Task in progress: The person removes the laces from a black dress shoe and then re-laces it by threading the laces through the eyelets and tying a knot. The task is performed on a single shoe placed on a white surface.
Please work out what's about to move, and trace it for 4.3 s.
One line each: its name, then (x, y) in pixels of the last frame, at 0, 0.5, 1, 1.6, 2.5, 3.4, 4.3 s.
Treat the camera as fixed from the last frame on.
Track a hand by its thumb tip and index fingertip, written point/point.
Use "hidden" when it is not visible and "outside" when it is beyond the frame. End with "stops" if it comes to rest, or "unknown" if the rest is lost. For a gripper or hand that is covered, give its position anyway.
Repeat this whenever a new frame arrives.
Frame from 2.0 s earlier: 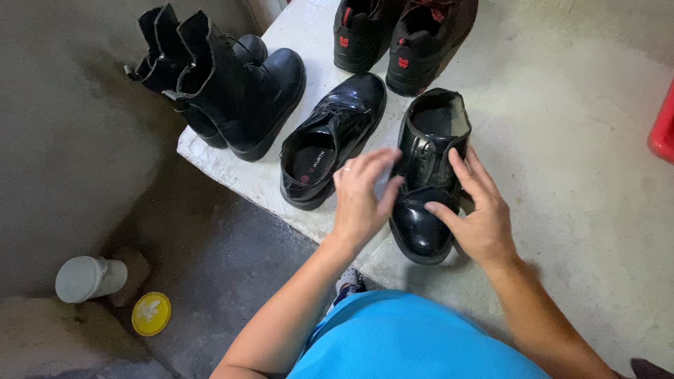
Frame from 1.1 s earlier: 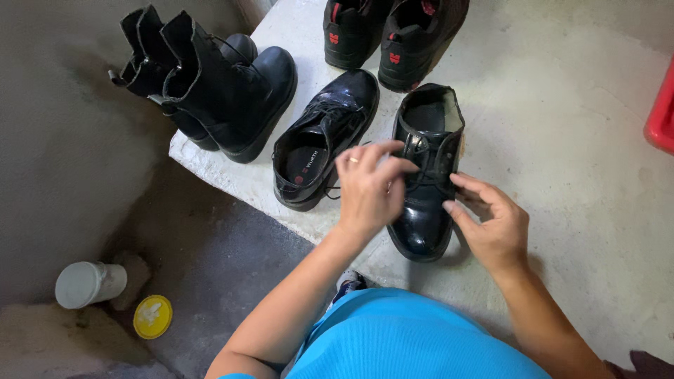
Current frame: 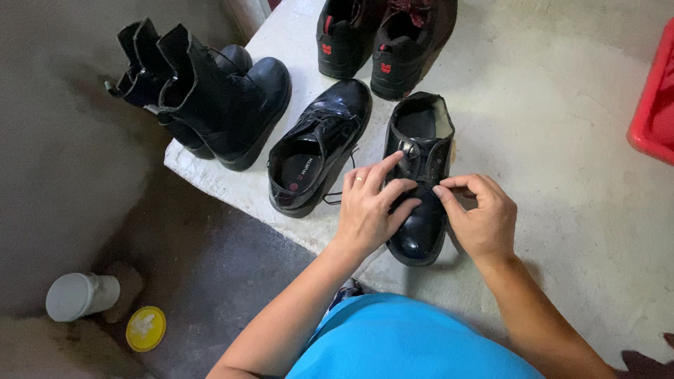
black shoelace: (421, 185) (422, 190) (419, 190) (423, 200) (425, 188) (385, 192) (403, 187)
left hand: (414, 203)/(409, 187) (416, 211)/(416, 204) (415, 204)/(404, 196) (409, 217)/(407, 214) (419, 195)/(419, 187) (365, 185)/(363, 181) (400, 189)/(381, 163)

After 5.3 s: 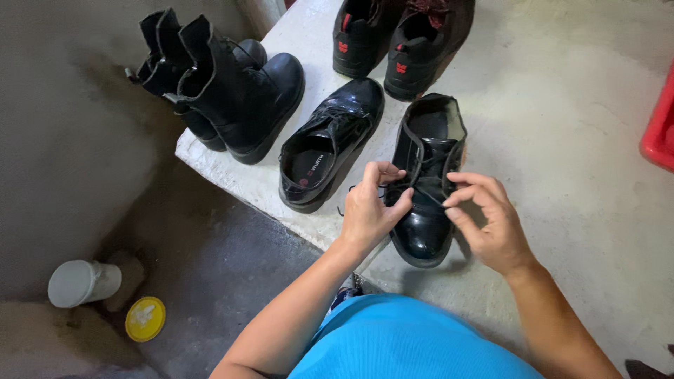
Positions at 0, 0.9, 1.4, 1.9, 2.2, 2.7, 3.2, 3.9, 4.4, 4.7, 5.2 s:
black shoelace: (427, 195) (410, 189) (437, 203) (413, 193) (426, 198) (452, 213) (422, 197) (479, 232) (420, 193) (421, 193) (435, 193)
right hand: (448, 211)/(448, 205) (418, 201)/(414, 179) (491, 220)/(478, 219) (416, 197)/(419, 184) (444, 211)/(446, 206) (477, 201)/(479, 184) (435, 208)/(439, 202) (502, 221)/(502, 189) (427, 201)/(431, 195) (429, 201)/(434, 200) (450, 205)/(453, 197)

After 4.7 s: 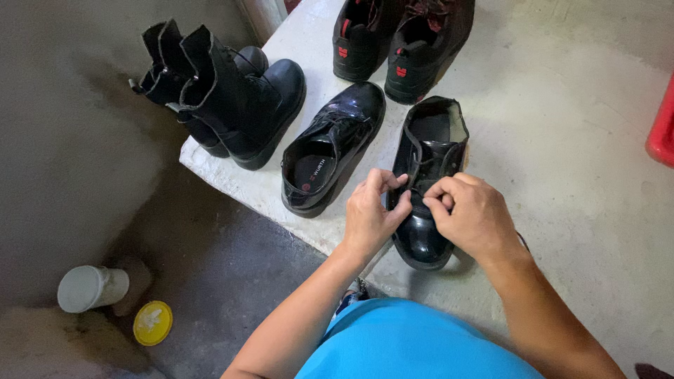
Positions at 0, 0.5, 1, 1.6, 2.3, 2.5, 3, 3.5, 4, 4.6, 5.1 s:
black shoelace: (420, 194) (435, 194) (473, 237) (473, 237) (473, 237) (473, 237) (473, 237) (470, 232) stops
left hand: (407, 193)/(391, 181) (409, 191)/(390, 178) (426, 160)/(427, 150) (443, 155)/(439, 148) (454, 144)/(444, 138) (454, 145)/(445, 139) (448, 184)/(447, 180) (462, 212)/(464, 189) (467, 213)/(458, 194) (438, 195)/(441, 187) (448, 191)/(450, 186)
right hand: (428, 202)/(433, 200) (449, 205)/(452, 197) (431, 191)/(466, 161) (475, 195)/(475, 173) (481, 194)/(475, 175) (481, 194)/(476, 174) (484, 193)/(484, 184) (479, 191)/(481, 182) (470, 191)/(477, 179) (460, 198)/(469, 182) (466, 193)/(466, 187)

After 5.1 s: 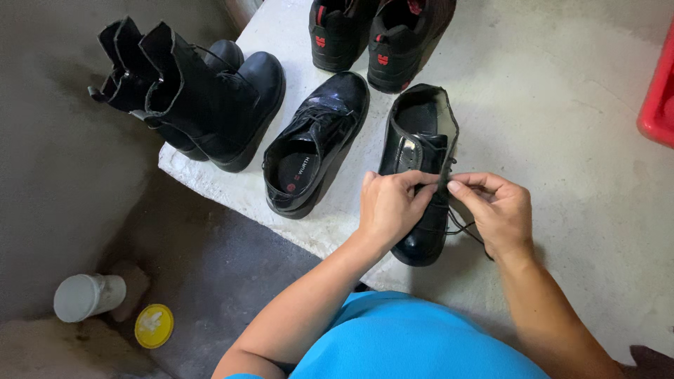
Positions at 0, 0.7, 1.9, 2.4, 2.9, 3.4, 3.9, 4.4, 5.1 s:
black shoelace: (457, 221) (452, 217) (452, 216) (453, 215) (447, 223) (436, 208) (437, 208) (380, 184) (402, 208)
left hand: (434, 186)/(436, 180) (428, 181)/(430, 181) (440, 197)/(435, 184) (435, 204)/(431, 182) (422, 203)/(417, 194) (415, 192)/(412, 185) (414, 209)/(404, 213) (341, 179)/(344, 201) (376, 206)/(378, 228)
right hand: (453, 185)/(454, 179) (447, 188)/(450, 186) (451, 184)/(457, 181) (450, 187)/(453, 183) (454, 215)/(454, 203) (450, 210)/(452, 200) (446, 214)/(446, 205) (468, 202)/(468, 194) (436, 217)/(426, 209)

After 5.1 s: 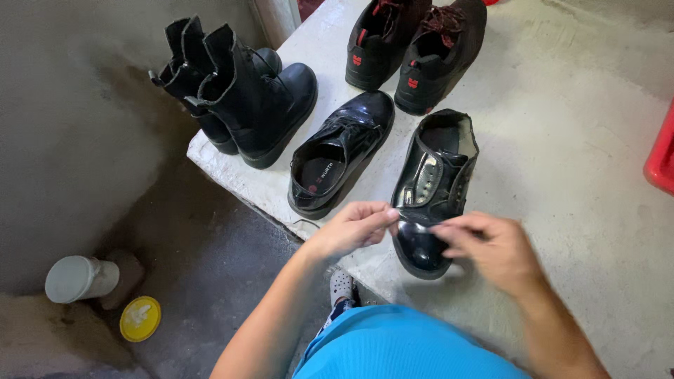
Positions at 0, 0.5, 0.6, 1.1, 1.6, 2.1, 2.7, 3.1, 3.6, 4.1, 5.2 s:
black shoelace: (413, 221) (441, 211) (446, 212) (453, 219) (450, 230) (464, 218) (451, 216) (442, 209) (419, 200) stops
left hand: (393, 213)/(393, 234) (372, 199)/(370, 215) (384, 212)/(379, 222) (418, 244)/(412, 246) (408, 237)/(411, 231) (426, 236)/(425, 204) (423, 206)/(413, 188) (426, 207)/(413, 189) (405, 198)/(406, 196) (410, 203)/(408, 197) (409, 203)/(409, 198)
right hand: (447, 231)/(438, 223) (524, 218)/(528, 205) (520, 216)/(533, 188) (435, 252)/(435, 206) (460, 241)/(456, 223) (438, 241)/(439, 226) (453, 225)/(459, 220) (441, 208)/(447, 206) (420, 203)/(428, 202) stops

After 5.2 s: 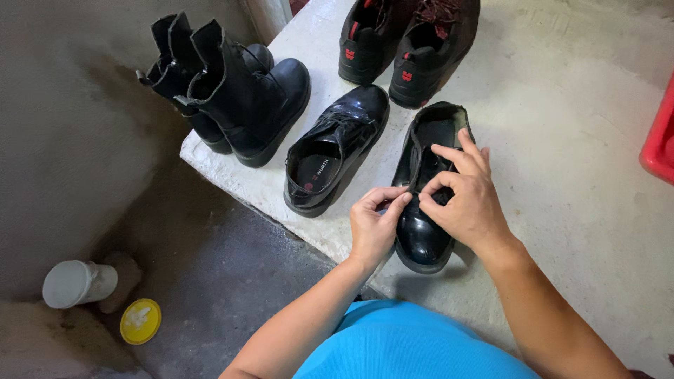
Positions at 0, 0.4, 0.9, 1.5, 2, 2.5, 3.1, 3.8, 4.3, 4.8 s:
black shoelace: (417, 195) (415, 192) (414, 194) (413, 193) (388, 184) (406, 193) (389, 175) (376, 194) (384, 192) (399, 196)
left hand: (407, 197)/(406, 192) (404, 194)/(403, 189) (407, 198)/(406, 191) (408, 196)/(406, 186) (334, 163)/(338, 164) (409, 196)/(409, 182) (364, 161)/(368, 162) (343, 155)/(345, 149) (374, 182)/(375, 172) (404, 202)/(403, 196)
right hand: (421, 197)/(429, 197) (421, 196)/(426, 194) (419, 195)/(425, 195) (423, 194)/(427, 187) (427, 236)/(441, 144) (424, 237)/(447, 140) (433, 249)/(446, 145) (436, 251)/(444, 144) (436, 248)/(450, 145) (419, 242)/(472, 176)

